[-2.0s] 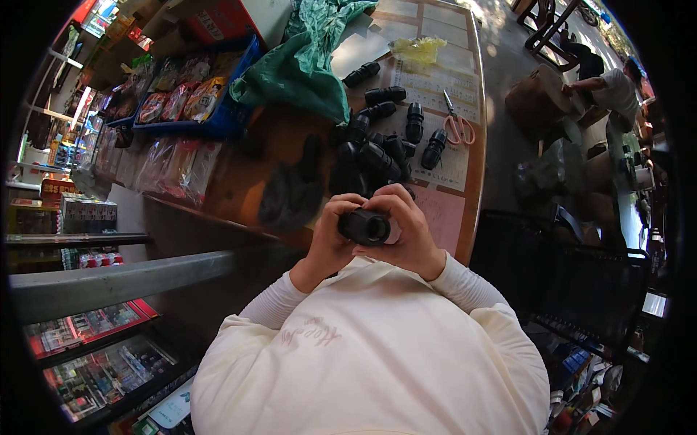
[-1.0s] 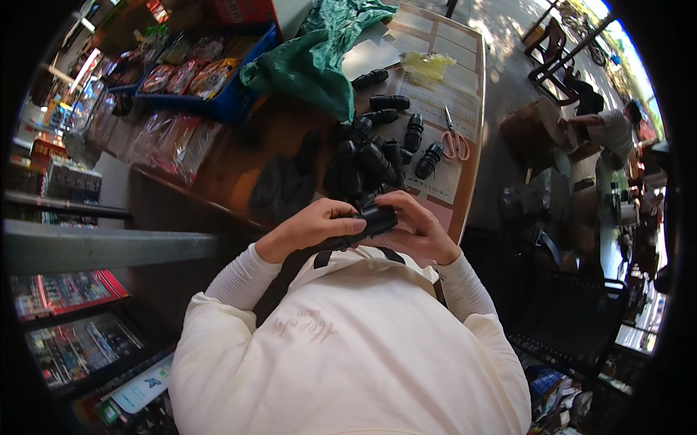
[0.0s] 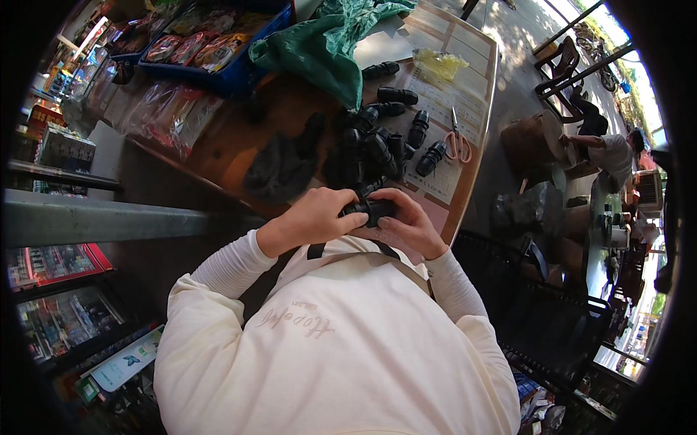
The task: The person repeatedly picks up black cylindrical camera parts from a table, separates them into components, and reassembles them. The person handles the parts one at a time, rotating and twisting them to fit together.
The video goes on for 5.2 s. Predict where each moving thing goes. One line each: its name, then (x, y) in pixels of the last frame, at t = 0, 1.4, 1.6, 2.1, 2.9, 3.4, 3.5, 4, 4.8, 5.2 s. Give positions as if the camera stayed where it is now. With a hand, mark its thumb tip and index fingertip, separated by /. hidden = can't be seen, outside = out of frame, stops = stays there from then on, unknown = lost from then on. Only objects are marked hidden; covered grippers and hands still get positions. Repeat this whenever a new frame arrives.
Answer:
black cylindrical fitting body: (358, 213) (357, 215) (350, 227) (355, 214) (347, 221) (341, 226) (341, 225) (348, 227) (351, 228) (355, 224)
black screw cap: (380, 212) (378, 212) (378, 216) (375, 211) (384, 209) (372, 216) (372, 215) (376, 225) (378, 223) (380, 220)
left hand: (362, 220)/(354, 207) (367, 223)/(359, 212) (361, 210)/(365, 228) (362, 222)/(358, 201) (349, 236)/(360, 211) (342, 242)/(351, 215) (343, 241)/(352, 214) (355, 242)/(352, 217) (364, 227)/(357, 221) (359, 231)/(357, 215)
right hand: (382, 211)/(373, 193) (379, 203)/(367, 198) (382, 221)/(370, 196) (374, 200)/(367, 196) (406, 209)/(384, 188) (391, 211)/(371, 192) (391, 210)/(372, 192) (372, 234)/(364, 214) (377, 237)/(366, 209) (380, 235)/(370, 207)

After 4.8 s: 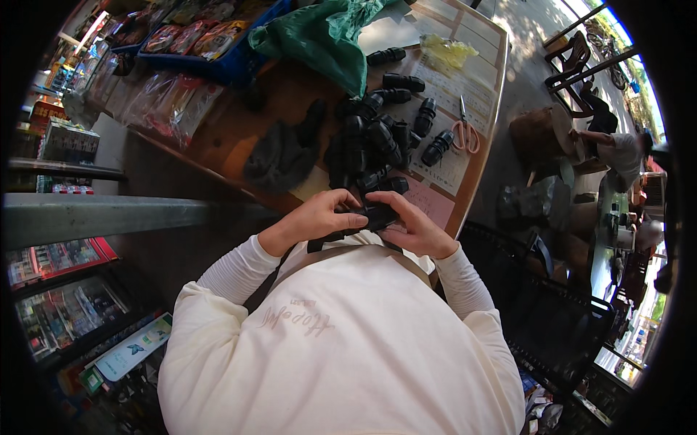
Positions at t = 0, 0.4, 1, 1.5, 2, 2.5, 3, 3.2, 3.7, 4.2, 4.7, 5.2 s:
black cylindrical fitting body: (352, 220) (356, 216) (361, 216) (360, 219) (363, 219) (361, 219) (361, 217) (359, 215) (365, 186) (376, 198) (368, 201) (365, 198)
black screw cap: (380, 215) (382, 211) (388, 216) (386, 218) (388, 219) (388, 218) (387, 218) (385, 214) (369, 163) (351, 200) hidden hidden
black screw cap: hidden hidden hidden hidden hidden hidden hidden hidden (359, 209) (399, 199) (390, 201) (391, 198)
left hand: (365, 219)/(359, 212) (360, 223)/(358, 206) (362, 225)/(366, 196) (362, 227)/(368, 194) (362, 232)/(367, 180) (365, 236)/(366, 180) (364, 234)/(366, 180) (363, 232)/(365, 182) (368, 184)/(366, 165) (370, 219)/(367, 164) (374, 218)/(367, 192) (373, 216)/(364, 188)
right hand: (378, 229)/(368, 200) (382, 227)/(372, 198) (390, 216)/(389, 202) (395, 214)/(392, 206) (403, 210)/(393, 203) (401, 198)/(387, 200) (397, 212)/(389, 199) (401, 206)/(393, 192) (400, 184)/(396, 165) (394, 211)/(393, 184) (394, 199)/(389, 181) (399, 196)/(397, 172)

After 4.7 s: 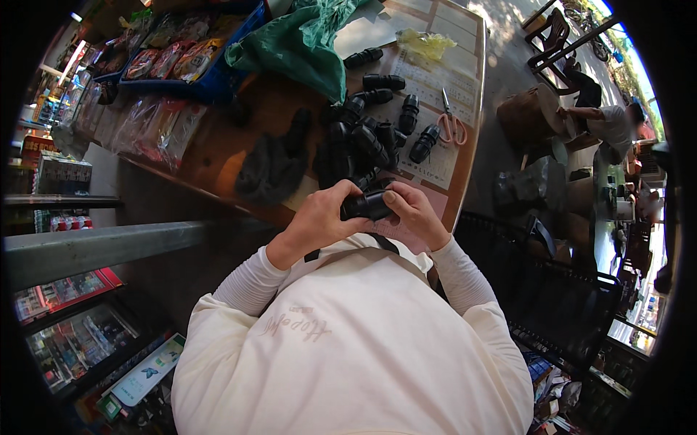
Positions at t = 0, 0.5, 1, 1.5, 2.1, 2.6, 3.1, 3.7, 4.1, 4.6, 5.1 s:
black cylindrical fitting body: (358, 207) (355, 204) (349, 201) (342, 204) (340, 220) (349, 206) (344, 205) (340, 220) (344, 223) stops
black screw cap: (380, 204) (381, 201) (374, 195) (367, 200) (373, 210) (374, 202) (373, 203) (388, 213) (393, 215) (381, 213) (382, 217)
left hand: (366, 223)/(357, 197) (364, 221)/(353, 194) (354, 217)/(348, 188) (347, 219)/(344, 190) (347, 208)/(355, 216) (356, 215)/(353, 189) (354, 220)/(355, 194) (340, 239)/(353, 205) (343, 245)/(360, 208) (352, 243)/(358, 206) (351, 240)/(353, 205)
right hand: (383, 202)/(378, 184) (388, 199)/(384, 175) (387, 192)/(380, 173) (374, 193)/(363, 181) (370, 225)/(367, 190) (378, 190)/(371, 187) (381, 200)/(371, 178) (410, 200)/(382, 192) (417, 205)/(388, 194) (385, 207)/(378, 192) (394, 201)/(378, 198)

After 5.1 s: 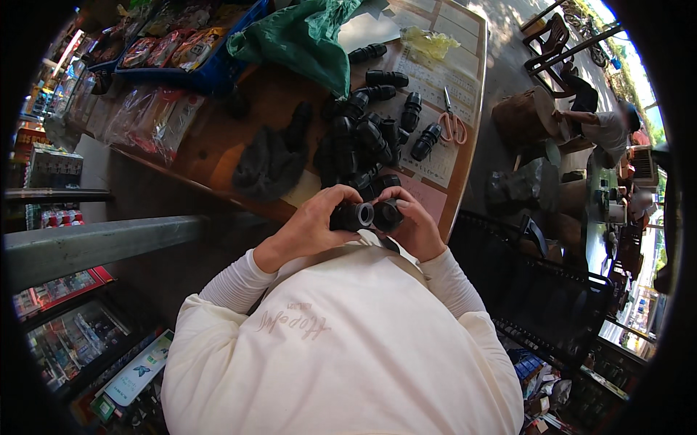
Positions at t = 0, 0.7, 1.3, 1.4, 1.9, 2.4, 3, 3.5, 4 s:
black cylindrical fitting body: (353, 216) (375, 222) (376, 224) (374, 221) (372, 224) (371, 224) (373, 243) (370, 220) (372, 213)
black screw cap: (388, 214) (393, 196) (381, 185) (380, 183) (381, 187) (380, 188) (407, 205) (402, 219) (396, 211)
left hand: (356, 237)/(359, 202) (370, 240)/(388, 213) (372, 246)/(391, 217) (373, 245)/(390, 211) (370, 247)/(390, 218) (372, 246)/(389, 215) (366, 264)/(394, 232) (373, 243)/(387, 206) (376, 234)/(386, 199)
right hand: (401, 199)/(384, 195) (413, 187)/(394, 177) (409, 222)/(412, 185) (388, 243)/(392, 212) (392, 240)/(388, 230) (395, 241)/(391, 225) (406, 231)/(397, 180) (401, 238)/(387, 205) (393, 228)/(388, 197)

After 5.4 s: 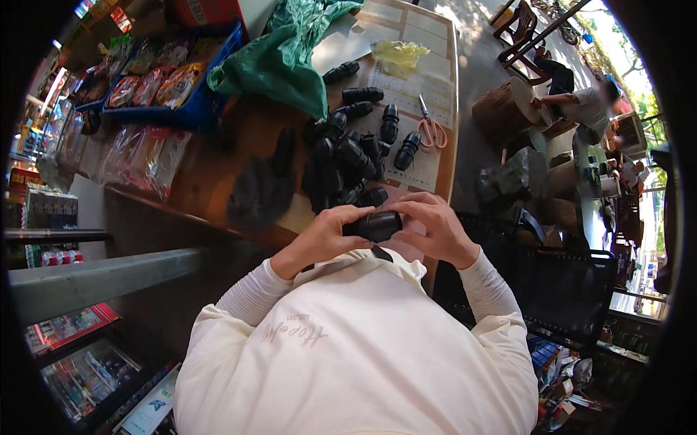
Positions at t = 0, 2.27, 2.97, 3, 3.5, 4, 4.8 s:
black cylindrical fitting body: (367, 227) (427, 192) stops
black cylindrical fitting body: (283, 149) (295, 135) (351, 197) (349, 198) (342, 175) (353, 197) (361, 205)
black screw cap: hidden hidden (361, 206) (361, 207) (369, 175) (383, 195) (388, 202)
left hand: (367, 247)/(376, 210) (301, 148)/(296, 130) (351, 222)/(350, 180) (350, 224)/(349, 182) (350, 198)/(347, 163) (366, 212)/(363, 184) (368, 219)/(367, 194)
right hand: (399, 225)/(398, 215) (424, 199)/(440, 181) (343, 229)/(373, 181) (341, 230)/(371, 183) (365, 193)/(374, 151) (382, 197)/(386, 167) (387, 206)/(388, 181)

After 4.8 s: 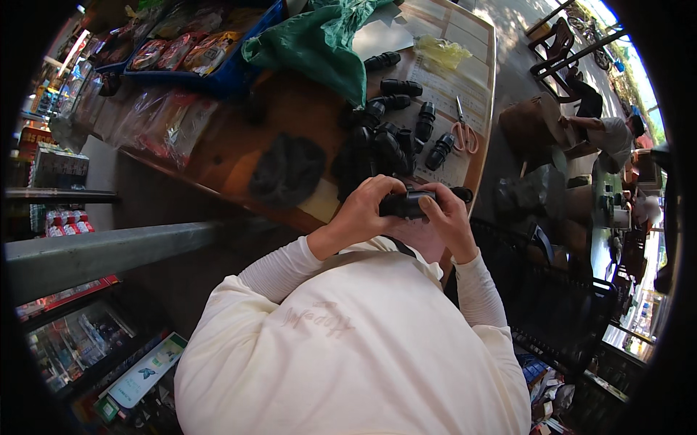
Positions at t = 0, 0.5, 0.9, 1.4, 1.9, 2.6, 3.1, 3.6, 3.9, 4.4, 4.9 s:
black cylindrical fitting body: (399, 204) (396, 202) (395, 205) (392, 211) (389, 216) (386, 216) (382, 235) (384, 240) (382, 253) (387, 258) (380, 234)
black screw cap: (420, 203) (420, 200) (417, 204) (419, 204) (415, 211) (409, 214) (420, 214) (424, 213) (409, 217) (403, 218) (419, 216)
left hand: (397, 218)/(400, 192) (396, 217)/(399, 190) (395, 218)/(400, 191) (397, 217)/(397, 205) (400, 220)/(395, 212) (394, 224)/(388, 211) (388, 226)/(401, 219) (382, 246)/(399, 230) (390, 255)/(409, 217) (410, 251)/(403, 237) (378, 248)/(389, 225)
right hand: (419, 207)/(422, 181) (421, 201)/(425, 176) (417, 200)/(418, 180) (428, 209)/(417, 185) (417, 210)/(411, 194) (412, 204)/(404, 197) (444, 208)/(414, 191) (446, 208)/(415, 195) (428, 209)/(406, 196) (422, 210)/(401, 197) (438, 209)/(415, 195)

